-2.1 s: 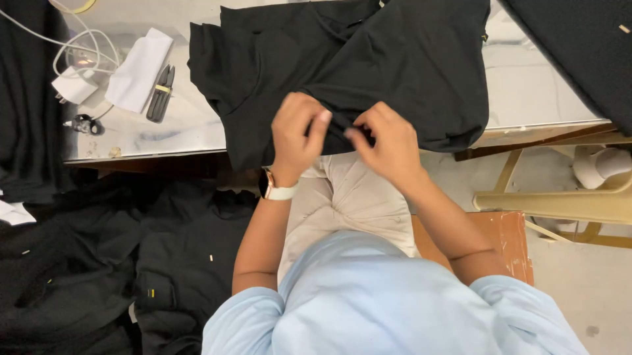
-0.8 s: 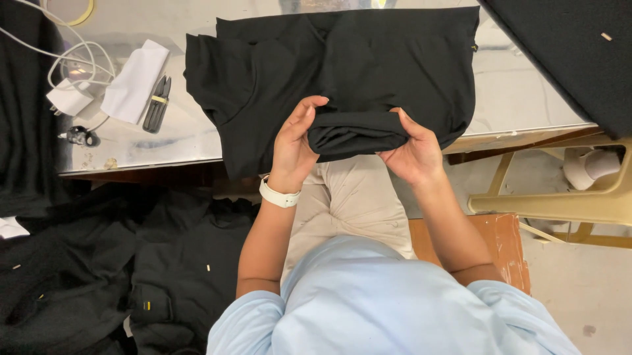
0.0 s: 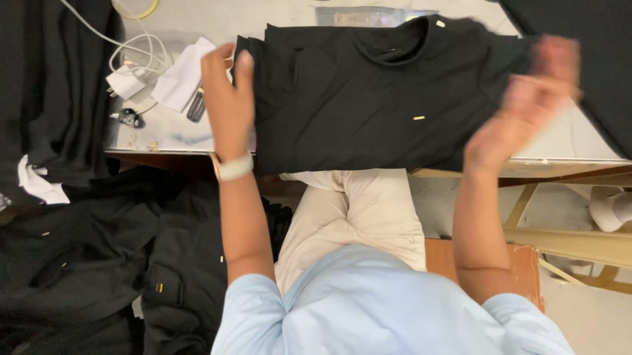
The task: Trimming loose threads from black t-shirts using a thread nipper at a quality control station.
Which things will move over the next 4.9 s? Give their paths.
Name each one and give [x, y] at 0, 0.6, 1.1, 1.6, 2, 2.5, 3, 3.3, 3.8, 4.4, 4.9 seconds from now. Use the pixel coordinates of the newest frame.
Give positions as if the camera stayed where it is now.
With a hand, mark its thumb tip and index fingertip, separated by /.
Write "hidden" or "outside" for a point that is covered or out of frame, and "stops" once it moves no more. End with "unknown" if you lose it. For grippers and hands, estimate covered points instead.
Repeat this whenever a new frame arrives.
black t-shirt: [375, 101] [376, 96] [369, 94] [370, 90] [374, 95] [382, 95] [380, 92] [378, 91] [382, 90] stops
black thread nipper with yellow band: [196, 105] [196, 105] [196, 105] [196, 105] [196, 105] [196, 105] [196, 105] [196, 105] [196, 86] [341, 110] [281, 78]
left hand: [243, 57]/[233, 47] [217, 41]/[207, 51] [319, 57]/[315, 49] [325, 73]/[324, 66] [331, 78]/[332, 73] [365, 140]/[348, 127] [368, 147]/[345, 122] [370, 149]/[345, 125] [188, 90]/[186, 95] [347, 121]/[335, 106] [292, 85]/[275, 76]
right hand: [516, 80]/[527, 82] [285, 115]/[299, 53] [414, 19]/[413, 9] [386, 151]/[384, 162] [389, 129]/[382, 145] [396, 97]/[388, 109] [356, 115]/[354, 115] [365, 110]/[366, 115] [369, 105]/[373, 111] [372, 106]/[377, 112] [381, 99]/[380, 108]

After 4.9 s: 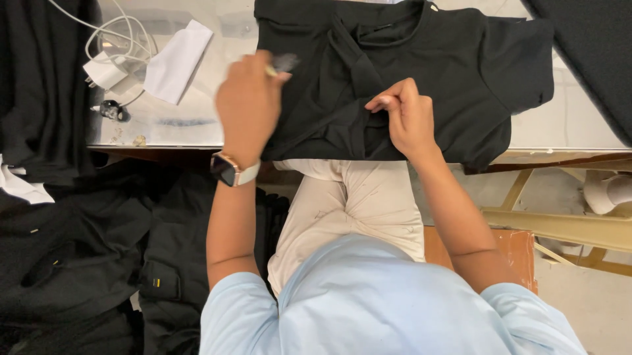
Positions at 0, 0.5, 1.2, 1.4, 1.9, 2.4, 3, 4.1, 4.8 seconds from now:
black t-shirt: [389, 84] [390, 85] [384, 87] [382, 92] [383, 99] [381, 97] [385, 95] stops
black thread nipper with yellow band: [275, 68] [194, 102] stops
left hand: [287, 76]/[269, 66] [262, 111]/[266, 112] [345, 115]/[352, 115] [336, 113]/[349, 110] [333, 112]/[342, 112] [381, 127]/[353, 111] [325, 168]/[311, 165] [345, 194]/[330, 145] [256, 120]/[252, 126]
right hand: [383, 91]/[382, 100] [440, 139]/[444, 110] [405, 304]/[459, 284] [438, 300]/[498, 278] [355, 150]/[358, 154] [412, 140]/[415, 138] [415, 149]/[406, 153] [412, 162]/[410, 153] [473, 158]/[496, 163]

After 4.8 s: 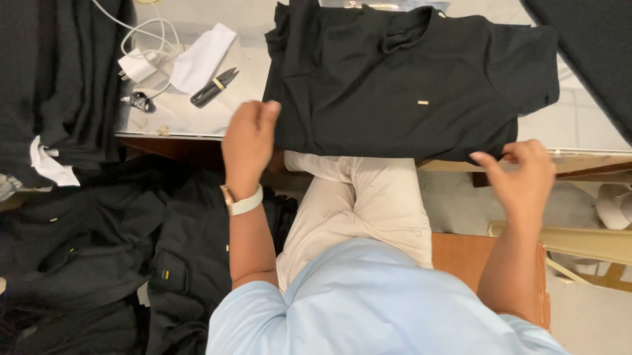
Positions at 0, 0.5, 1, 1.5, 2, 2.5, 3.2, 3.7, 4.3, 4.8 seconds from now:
black t-shirt: [397, 87] [396, 117] [423, 46] [413, 65] [421, 69] [418, 74] [416, 74] [410, 71] [400, 79] [398, 75]
left hand: [272, 104]/[268, 111] [193, 110]/[149, 69] [248, 21]/outside [314, 143]/[297, 117] [339, 140]/[343, 128] [346, 139]/[338, 111] [321, 100]/[329, 98] [337, 126]/[342, 116] [265, 114]/[259, 123] [257, 93]/[255, 96]

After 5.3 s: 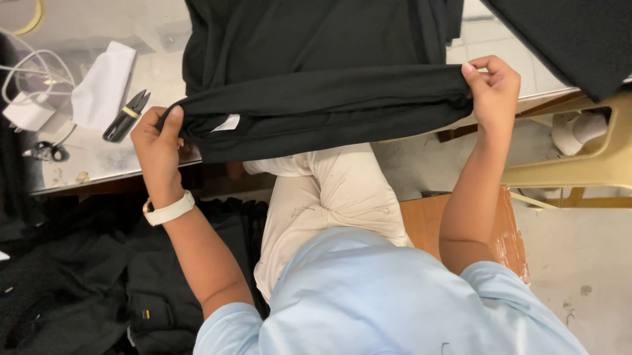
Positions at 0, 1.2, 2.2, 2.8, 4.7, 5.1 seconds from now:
black t-shirt: [324, 64] [327, 72] outside [304, 61] [287, 60] [304, 213]
left hand: [178, 106]/[177, 126] outside/[185, 46] outside [194, 168]/[169, 167] outside [360, 184]/[329, 145]
right hand: [467, 66]/[467, 72] outside outside [459, 62]/[466, 47] outside [347, 141]/[332, 133]

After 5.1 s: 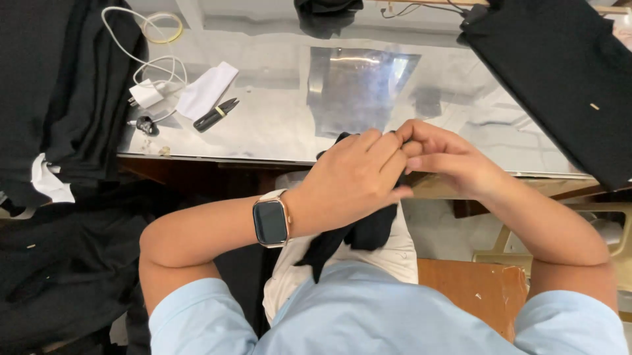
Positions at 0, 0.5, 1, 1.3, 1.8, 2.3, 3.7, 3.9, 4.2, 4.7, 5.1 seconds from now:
black t-shirt: [360, 212] [364, 123] [412, 15] [366, 101] [367, 89] [366, 34] hidden hidden hidden hidden hidden
black t-shirt: [235, 286] [235, 286] [235, 286] [235, 286] [235, 286] hidden [176, 303] [183, 310] [194, 310] [366, 239] [415, 209]
left hand: [413, 197]/[399, 158] [311, 46]/[302, 44] unknown
right hand: [408, 163]/[395, 156] [483, 118]/[494, 81] [493, 48]/[485, 40] [449, 136]/[444, 135] [413, 129]/[406, 100] [441, 21]/[442, 18] unknown

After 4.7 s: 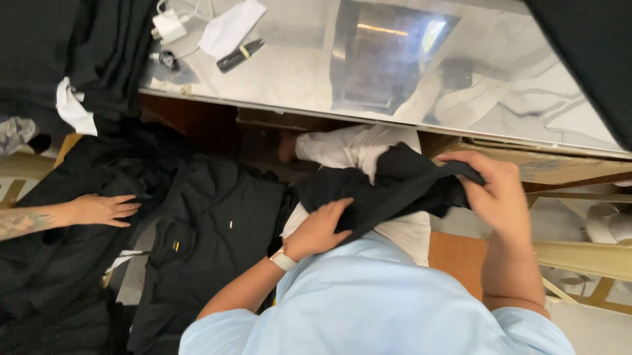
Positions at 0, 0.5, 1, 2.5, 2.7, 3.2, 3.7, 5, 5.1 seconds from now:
black t-shirt: [385, 192] [443, 159] outside [426, 14] [427, 19] [429, 5] [428, 7] [416, 42] [408, 48]
left hand: [350, 233]/[352, 200] [292, 145]/[312, 123] outside outside outside outside outside [409, 29]/outside [408, 30]/outside
right hand: [463, 177]/[442, 161] [602, 134]/[557, 109] [603, 61]/[593, 55] [406, 21]/outside [407, 21]/outside [411, 21]/outside [406, 26]/outside [425, 19]/outside [433, 5]/outside

